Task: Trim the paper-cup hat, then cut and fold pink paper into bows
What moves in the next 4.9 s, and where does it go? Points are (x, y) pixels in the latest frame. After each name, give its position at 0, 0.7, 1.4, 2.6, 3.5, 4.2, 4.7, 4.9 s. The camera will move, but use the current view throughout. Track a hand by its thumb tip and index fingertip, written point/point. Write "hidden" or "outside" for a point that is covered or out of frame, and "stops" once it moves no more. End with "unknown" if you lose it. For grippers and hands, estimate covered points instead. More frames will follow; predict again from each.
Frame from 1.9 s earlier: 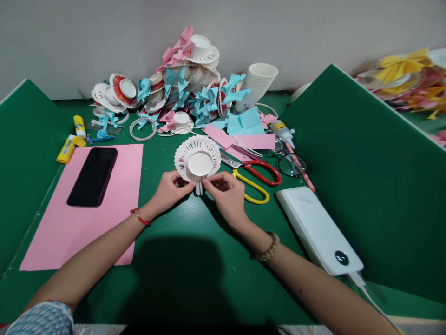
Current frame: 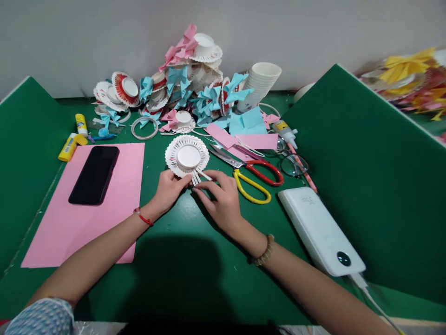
white paper-cup hat with woven brim: (187, 155) (199, 162) (202, 161) (194, 159) (197, 163) (192, 157) stops
left hand: (194, 176)/(187, 181) (197, 184)/(191, 186) (199, 185)/(192, 184) (194, 180)/(188, 179) (193, 182)/(187, 186) (197, 178)/(188, 183) stops
right hand: (197, 188)/(197, 188) (204, 181)/(206, 185) (203, 181)/(208, 184) (199, 186)/(199, 186) (205, 180)/(207, 187) (199, 184)/(204, 186) (199, 187)/(197, 185) (200, 188)/(196, 185)

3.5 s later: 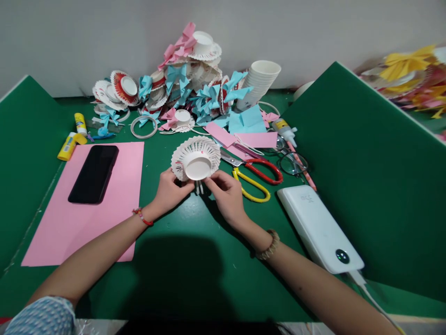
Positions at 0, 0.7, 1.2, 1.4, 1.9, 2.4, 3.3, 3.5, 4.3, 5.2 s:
white paper-cup hat with woven brim: (197, 162) (191, 155) (187, 154) (190, 154) (189, 154) (196, 159) (203, 158) (201, 159) (194, 158) (194, 157)
left hand: (193, 181)/(187, 185) (196, 177)/(187, 182) (195, 173)/(189, 180) (196, 174)/(189, 181) (195, 174)/(188, 181) (196, 179)/(191, 181) (199, 183)/(197, 178) (200, 183)/(196, 179) (199, 180)/(191, 181) (195, 179)/(191, 177)
right hand: (205, 178)/(207, 186) (198, 183)/(203, 184) (198, 185)/(196, 183) (199, 186)/(195, 184) (200, 186)/(198, 190) (203, 180)/(203, 185) (205, 178)/(208, 179) (204, 179)/(208, 181) (200, 180)/(206, 176) (202, 176)/(206, 182)

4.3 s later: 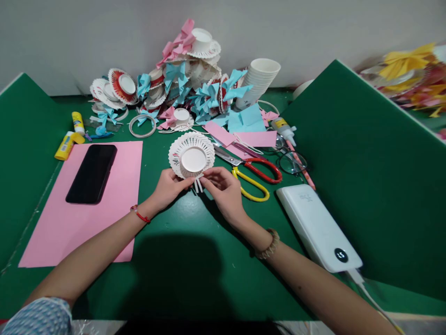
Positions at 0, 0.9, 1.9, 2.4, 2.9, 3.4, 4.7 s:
right hand: (199, 180)/(204, 175) (201, 175)/(204, 181) (198, 178)/(208, 173) (200, 178)/(210, 168) (201, 181)/(207, 163) (202, 180)/(199, 184) (199, 180)/(206, 177)

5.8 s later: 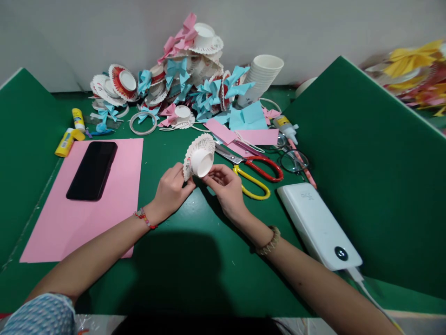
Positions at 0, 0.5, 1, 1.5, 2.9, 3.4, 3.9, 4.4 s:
white paper-cup hat with woven brim: (200, 158) (195, 158) (194, 161) (192, 159) (192, 156) (190, 155) (194, 153) (187, 153)
left hand: (190, 176)/(191, 178) (195, 179)/(193, 182) (192, 179)/(190, 179) (196, 178)/(196, 174) (200, 179)/(196, 177) (198, 177)/(191, 183) (199, 175)/(192, 181) (194, 170)/(188, 178)
right hand: (202, 177)/(208, 172) (203, 178)/(209, 170) (202, 177)/(207, 168) (202, 179)/(206, 165) (204, 172)/(207, 172) (202, 175)/(204, 173) (196, 179)/(201, 178) (200, 180)/(205, 175)

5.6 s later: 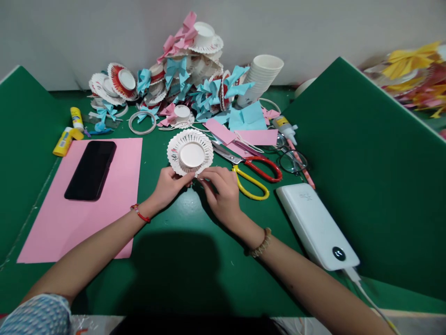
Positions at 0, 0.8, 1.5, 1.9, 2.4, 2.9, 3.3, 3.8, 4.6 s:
white paper-cup hat with woven brim: (191, 154) (193, 156) (174, 174) (163, 161) (167, 161) (170, 164) (170, 165) (205, 118) (195, 131)
left hand: (196, 174)/(189, 182) (202, 179)/(196, 182) (180, 155)/(177, 142) (157, 136)/(157, 121) (164, 135)/(161, 122) (170, 139)/(170, 131) (170, 139)/(172, 135) (200, 160)/(200, 139) (194, 166)/(190, 168)
right hand: (202, 179)/(196, 180) (204, 171)/(205, 172) (199, 175)/(198, 180) (202, 168)/(205, 160) (209, 156)/(209, 161) (207, 159)/(209, 163) (208, 158)/(215, 154) (209, 163)/(220, 162) (199, 173)/(200, 172)

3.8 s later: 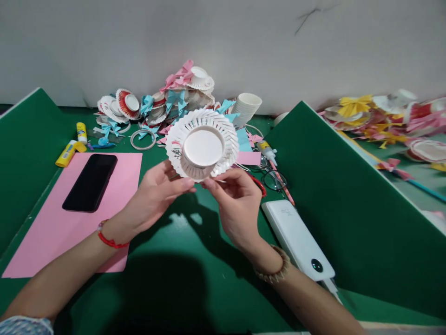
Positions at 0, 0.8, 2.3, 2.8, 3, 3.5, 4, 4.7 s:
white paper-cup hat with woven brim: (202, 145) (194, 154) (183, 152) (185, 155) (185, 156) (195, 160) (192, 159) (184, 160)
left hand: (198, 178)/(198, 160) (193, 182)/(189, 183) (193, 188)/(189, 173) (195, 192)/(195, 174) (195, 188)/(193, 177) (193, 193)/(185, 172) (202, 193)/(188, 171) (203, 191)/(192, 171)
right hand: (205, 180)/(214, 180) (196, 188)/(197, 187) (202, 190)/(196, 196) (204, 195)/(197, 201) (202, 195)/(197, 198) (202, 189)/(200, 190) (204, 185)/(204, 187) (199, 183)/(204, 186)

